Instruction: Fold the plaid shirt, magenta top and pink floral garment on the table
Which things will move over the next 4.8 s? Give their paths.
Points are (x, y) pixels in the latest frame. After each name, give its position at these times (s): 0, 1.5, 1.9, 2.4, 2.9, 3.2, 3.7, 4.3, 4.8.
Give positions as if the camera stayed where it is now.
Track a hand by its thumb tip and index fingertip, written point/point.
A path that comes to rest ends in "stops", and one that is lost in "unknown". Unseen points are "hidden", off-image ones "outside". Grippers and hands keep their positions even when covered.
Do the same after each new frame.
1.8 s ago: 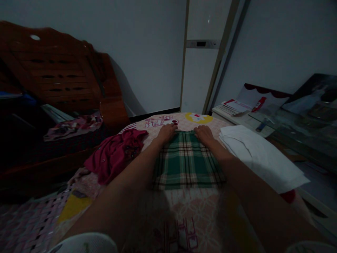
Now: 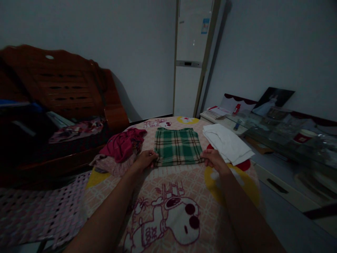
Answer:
green plaid shirt: (179, 147) (177, 146) (178, 153) (178, 165) (179, 165) (179, 166) (179, 166) (179, 167) (177, 169)
left hand: (160, 155)/(155, 158) (161, 163)/(166, 163) (156, 175)/(164, 176) (173, 170)/(175, 167) (187, 171)/(189, 161) (187, 171)/(190, 161) (187, 172)/(191, 161) (180, 160)/(181, 151) (162, 153)/(161, 145)
right hand: (200, 154)/(203, 155) (195, 163)/(190, 163) (198, 171)/(193, 172) (193, 159)/(195, 163) (198, 142)/(199, 145) (196, 142)/(197, 140) (200, 140)/(197, 138) (193, 144)/(190, 143) (190, 146)/(188, 143)

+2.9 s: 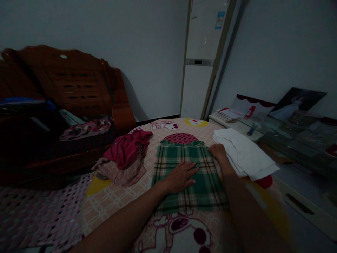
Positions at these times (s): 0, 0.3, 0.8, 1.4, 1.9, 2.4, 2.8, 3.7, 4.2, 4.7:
green plaid shirt: (186, 174) (186, 174) (186, 175) (187, 176) (184, 177) (183, 176) (183, 176) (187, 183) (188, 185) (188, 188)
left hand: (195, 183)/(199, 170) (195, 183)/(199, 170) (195, 184)/(200, 171) (188, 169)/(190, 158) (169, 158)/(168, 149) (164, 147)/(163, 141) (164, 147)/(161, 145) (158, 166)/(161, 166) (159, 172)/(159, 170) (157, 185)/(158, 180)
right hand: (208, 148)/(209, 151) (206, 147)/(206, 146) (210, 146)/(207, 143) (202, 150)/(199, 148) (199, 151)/(196, 148) (202, 148)/(201, 142) (203, 147)/(202, 145) (216, 167)/(214, 165) (219, 170)/(218, 166) (222, 180)/(220, 175)

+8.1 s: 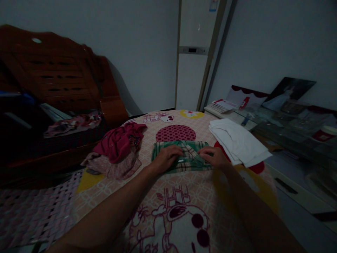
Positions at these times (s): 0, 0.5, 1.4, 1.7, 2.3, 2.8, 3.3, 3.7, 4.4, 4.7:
left hand: (178, 156)/(183, 158) (181, 163)/(184, 165) (182, 163)/(186, 165) (184, 162)/(190, 163) (184, 165)/(192, 165) (184, 167)/(191, 166) (184, 168)/(191, 168) (175, 152)/(177, 154) (153, 147)/(152, 148) (155, 150)/(154, 151)
right hand: (201, 155)/(200, 158) (209, 148)/(211, 154) (207, 153)/(210, 156) (212, 152)/(211, 153) (212, 147)/(211, 152) (213, 147)/(212, 152) (214, 147)/(213, 151) (212, 148)/(211, 150) (209, 147)/(209, 149) (187, 162)/(182, 158)

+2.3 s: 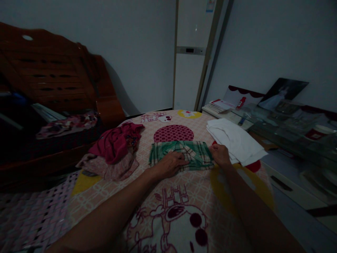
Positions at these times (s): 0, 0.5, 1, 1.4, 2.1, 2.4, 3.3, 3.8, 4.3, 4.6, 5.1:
left hand: (182, 165)/(189, 165) (182, 168)/(189, 166) (182, 168)/(189, 168) (172, 152)/(175, 154) (151, 147)/(150, 149) (153, 151)/(152, 152) (154, 158)/(155, 158) (159, 161)/(161, 161) (162, 163)/(162, 164) (160, 162)/(162, 162) (161, 157)/(161, 158)
right hand: (209, 147)/(209, 152) (210, 147)/(210, 151) (212, 146)/(210, 150) (209, 147)/(208, 150) (207, 147)/(207, 149) (185, 162)/(180, 159) (182, 153)/(180, 145) stops

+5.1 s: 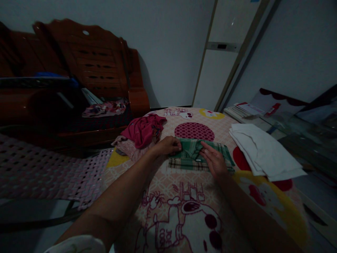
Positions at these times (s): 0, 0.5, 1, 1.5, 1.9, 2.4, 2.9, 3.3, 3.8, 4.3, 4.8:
left hand: (181, 151)/(180, 152) (182, 141)/(179, 144) (181, 145)/(181, 141) (177, 149)/(180, 141) (176, 149)/(178, 141) (184, 150)/(185, 148) (180, 150)/(184, 149) (180, 148)/(183, 145) (180, 145)/(180, 145) (178, 145)/(180, 144) (180, 146)/(186, 145)
right hand: (205, 150)/(201, 143) (202, 151)/(198, 144) (201, 154)/(195, 145) (203, 153)/(199, 149) (214, 149)/(211, 146) (218, 149)/(214, 147) (214, 150)/(211, 149) (214, 150)/(211, 149) (213, 150)/(210, 149) (212, 152)/(208, 150) (211, 152)/(207, 151)

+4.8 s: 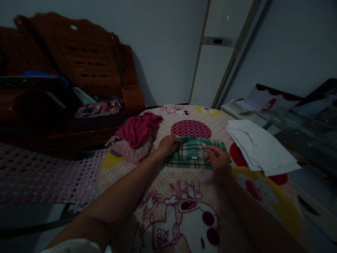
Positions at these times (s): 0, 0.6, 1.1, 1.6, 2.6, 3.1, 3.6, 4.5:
left hand: (177, 144)/(182, 143) (179, 154)/(185, 149) (183, 155)/(187, 148) (182, 154)/(186, 149) (186, 148)/(191, 148) (187, 157)/(187, 153) (187, 160)/(188, 160) (174, 136)/(172, 136)
right hand: (208, 149)/(204, 148) (207, 150)/(203, 149) (207, 150)/(203, 149) (207, 150)/(203, 149) (214, 147)/(211, 145) (207, 154)/(204, 153) (208, 152)/(205, 152) (226, 143)/(227, 149)

